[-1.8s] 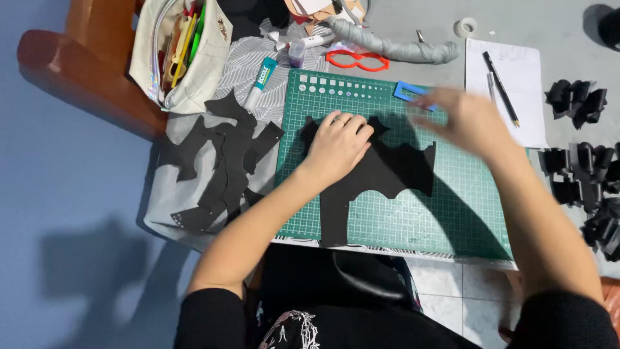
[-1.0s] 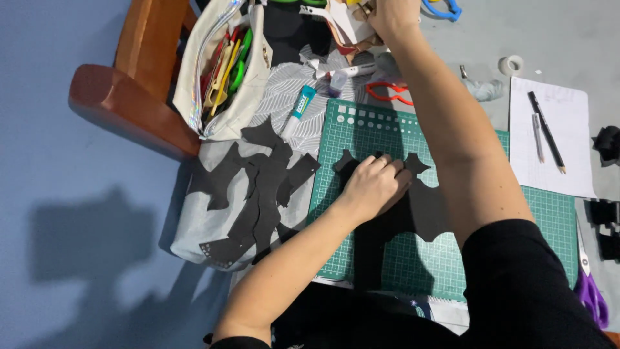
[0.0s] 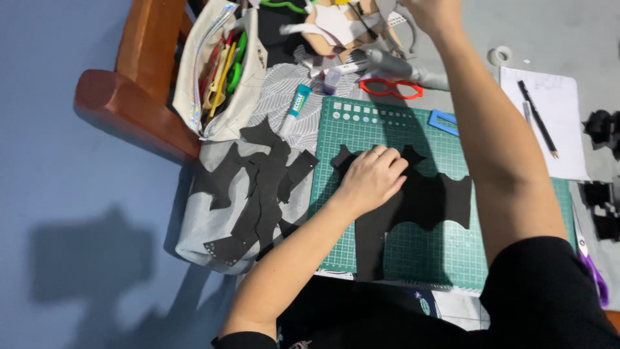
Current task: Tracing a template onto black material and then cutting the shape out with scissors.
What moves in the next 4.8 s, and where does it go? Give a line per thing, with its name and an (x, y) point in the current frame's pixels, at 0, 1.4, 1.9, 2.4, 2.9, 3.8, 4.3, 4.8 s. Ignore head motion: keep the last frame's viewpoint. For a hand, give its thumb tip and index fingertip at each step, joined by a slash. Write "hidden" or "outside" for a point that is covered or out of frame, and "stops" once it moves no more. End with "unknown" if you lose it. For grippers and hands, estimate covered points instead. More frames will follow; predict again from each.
short silver pencil: (527, 113) (527, 113) (519, 125) (524, 189) (487, 231) (446, 211) (408, 242) (339, 247)
purple sharpener with clear lid: (331, 80) (331, 80) (331, 80) (327, 78) (420, 208) (396, 239) (390, 234) (312, 248)
large black leather sheet: (387, 305) (387, 305) (387, 305) (387, 305) (387, 305) (387, 305) (383, 291) (380, 280)
bunch of tan and white card templates: (337, 25) (324, 53) stops
left hand: (403, 176)/(401, 167) (399, 187)/(402, 176) (399, 172)/(399, 168) (333, 83)/(321, 71) (421, 221)/(424, 195) (408, 252)/(393, 238) (393, 249)/(387, 235) (341, 241)/(327, 240)
right hand: outside (470, 220)/(470, 220) (527, 138)/(535, 137) (526, 186)/(520, 170) (471, 222)/(460, 216) (449, 206)/(420, 197) (428, 237)/(409, 232) (357, 338)/(360, 326)

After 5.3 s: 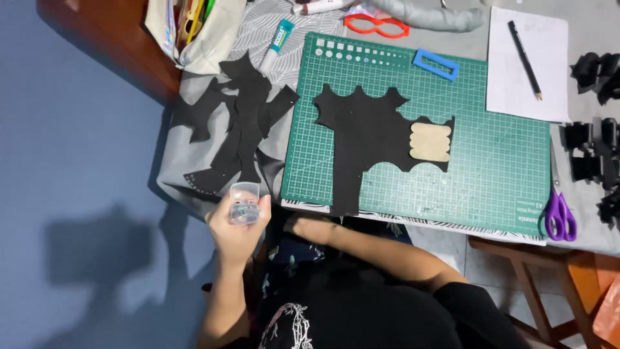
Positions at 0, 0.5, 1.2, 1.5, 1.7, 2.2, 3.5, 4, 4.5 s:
short silver pencil: (246, 213) (295, 215) (305, 220) (310, 219) (322, 219) (318, 205) (276, 200) stops
purple sharpener with clear lid: (244, 207) (278, 205) (290, 215) (296, 214) (306, 214) (300, 201) (266, 193) stops
large black leather sheet: (363, 228) (354, 251) (351, 239) (325, 253) (326, 256) (359, 237) stops
left hand: (269, 197)/(259, 207) (307, 198)/(291, 206) (318, 212)/(302, 215) (323, 212)/(307, 215) (331, 212)/(315, 214) (320, 207)/(309, 199) (297, 201)/(282, 199) stops
right hand: (299, 227)/(298, 230) (411, 274)/(407, 273) (336, 218)/(345, 215) (342, 258)/(327, 245) (339, 261)/(325, 245) (396, 247)/(375, 234) unknown

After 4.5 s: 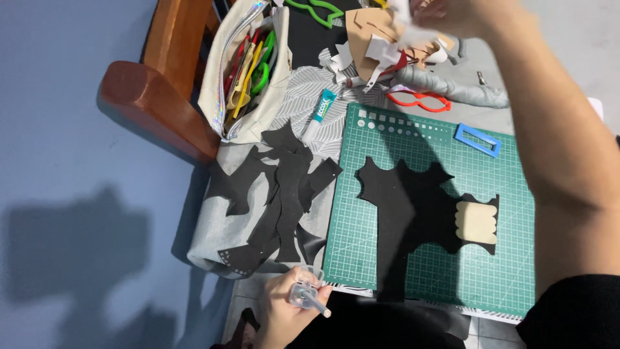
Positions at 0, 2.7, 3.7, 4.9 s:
short silver pencil: (318, 305) (284, 300) (283, 315) (266, 316)
purple sharpener with clear lid: (302, 292) (263, 284) (264, 299) (251, 303)
black scrap piece: hidden hidden (360, 57) (410, 28)
left hand: (329, 290)/(314, 288) (292, 283)/(281, 268) (294, 296)/(281, 287) (281, 297)/(271, 282)

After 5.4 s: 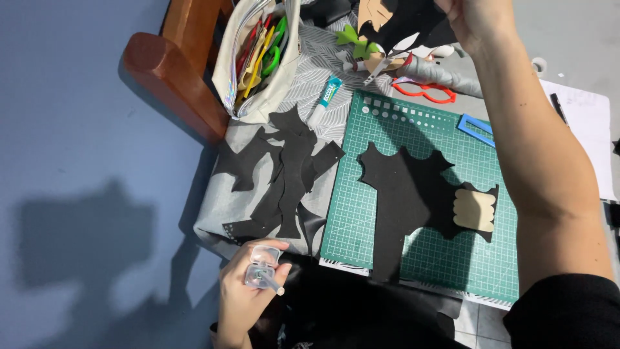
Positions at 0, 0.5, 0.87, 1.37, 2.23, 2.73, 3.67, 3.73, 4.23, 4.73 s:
short silver pencil: (274, 285) (293, 282) (404, 282) (391, 285) (331, 307) (331, 320) (343, 327) stops
purple sharpener with clear lid: (260, 271) (292, 276) (376, 274) (366, 284) (319, 295) (321, 306) (330, 313) (331, 312) (326, 315) (326, 317)
black scrap piece: (326, 12) (326, 12) hidden hidden (362, 9) (398, 88) (386, 146) (366, 145) (308, 195) (305, 200)
black scrap piece: (438, 30) (448, 41) (448, 41) (448, 41) (448, 41) hidden hidden hidden hidden hidden
left hand: (287, 269)/(280, 255) (321, 284)/(305, 280) (398, 294)/(380, 269) (390, 312)/(366, 279) (334, 313)/(324, 291) (342, 324)/(329, 304) (350, 333)/(336, 310) stops

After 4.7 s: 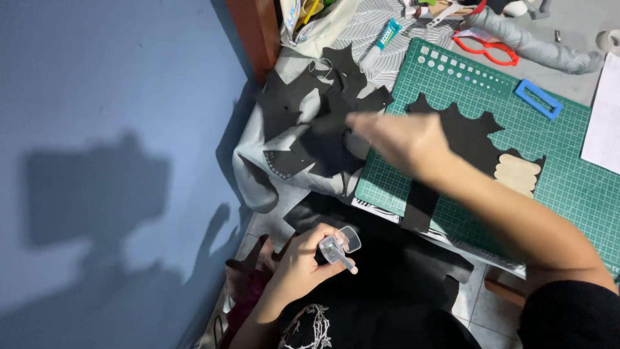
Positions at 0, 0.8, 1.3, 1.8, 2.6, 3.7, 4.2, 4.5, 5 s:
short silver pencil: (346, 262) (350, 261) (396, 218) (420, 215) (422, 233) hidden (424, 236) (433, 230) (450, 219)
purple sharpener with clear lid: (333, 247) (340, 243) (372, 216) (399, 211) (402, 228) (436, 257) (417, 229) (430, 238) (397, 210)
black scrap piece: (331, 131) (336, 109) (333, 133) stops
left hand: (349, 265)/(340, 243) (357, 266)/(346, 241) (385, 238)/(374, 213) (411, 230)/(395, 203) (407, 247)/(402, 224) (425, 237)/(443, 233) (410, 214)/(422, 210) (418, 221)/(434, 216) (411, 233)/(404, 208)
right hand: (367, 131)/(357, 119) (356, 86)/(365, 90) (412, 217)/(402, 192) (439, 211)/(444, 214) (437, 224)/(445, 229) (426, 241)/(435, 277) (426, 239)/(424, 230) (427, 237)/(424, 252) (448, 223)/(436, 234)

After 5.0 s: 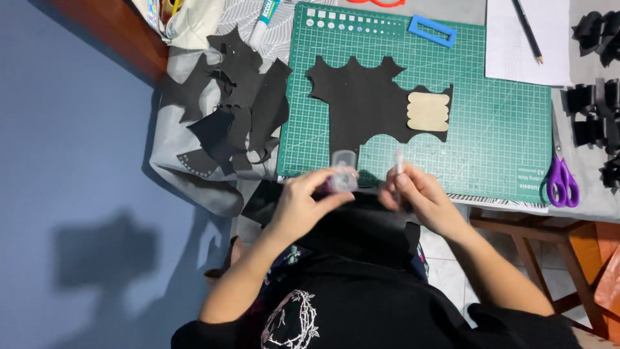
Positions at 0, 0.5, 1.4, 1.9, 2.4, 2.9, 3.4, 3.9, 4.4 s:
black sheet with scalloped edges: (364, 104) (364, 104) (369, 122) (373, 140) (358, 139) (358, 139) (358, 139) (354, 143) (350, 146)
beige scalloped template: (427, 111) (427, 111) (427, 111) (427, 111) (438, 133) (436, 136) (428, 143) (422, 150) (420, 155)
short silver pencil: (399, 170) (454, 169) (506, 171) (513, 193) (474, 184) (471, 191) (459, 165) (460, 162) (503, 174)
purple sharpener with clear lid: (340, 178) (312, 109) (289, 6) stops
left hand: (358, 198)/(346, 174) (326, 123)/(309, 97) (376, 127)/(380, 99) (394, 174)/(398, 149) (410, 176)/(417, 152) (413, 170)/(418, 153) (415, 171)/(418, 154) (403, 166)/(415, 155) (404, 167)/(424, 168)
right hand: (397, 175)/(390, 188) (450, 173)/(433, 171) (515, 169)/(511, 154) (500, 183)/(487, 182) (436, 182)/(452, 180) (437, 183)/(451, 183) (431, 171)/(449, 162) (432, 174)/(450, 160) (506, 166)/(467, 163)

